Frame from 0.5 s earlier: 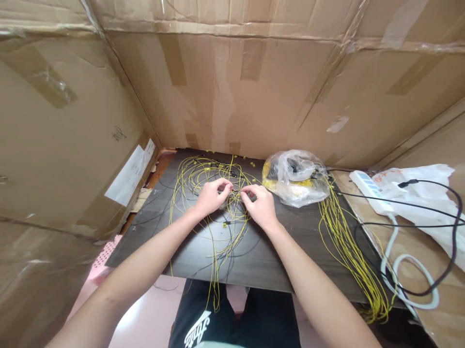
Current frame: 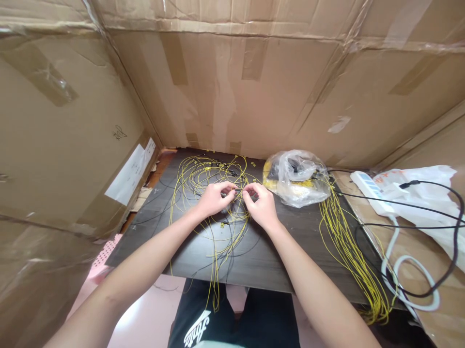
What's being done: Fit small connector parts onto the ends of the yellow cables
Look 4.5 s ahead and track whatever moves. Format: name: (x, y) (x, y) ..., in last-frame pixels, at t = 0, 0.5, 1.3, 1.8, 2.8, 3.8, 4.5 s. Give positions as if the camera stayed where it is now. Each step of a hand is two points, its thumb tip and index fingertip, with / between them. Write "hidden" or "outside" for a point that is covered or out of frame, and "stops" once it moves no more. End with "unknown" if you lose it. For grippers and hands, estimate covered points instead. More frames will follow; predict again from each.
thin yellow cable: (239, 190) (240, 191) (238, 193) (239, 193) (241, 188) (240, 181) (288, 174)
left hand: (235, 193)/(237, 191) (237, 191)/(237, 197) (237, 190)/(238, 196) (236, 192)/(238, 195) (235, 190)/(235, 193) (220, 187)/(219, 190) (214, 181)/(216, 184)
right hand: (245, 192)/(244, 194) (244, 193)/(244, 187) (240, 197)/(237, 196) (241, 195)/(240, 196) (247, 189)/(249, 185) (269, 178)/(271, 180) (428, 155)/(438, 157)

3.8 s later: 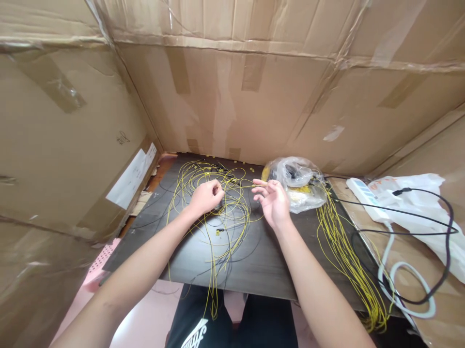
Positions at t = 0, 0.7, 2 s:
thin yellow cable: (240, 187) (286, 180) (227, 196)
right hand: (267, 184)/(270, 186) (414, 164)/(423, 166) (235, 199)/(233, 208)

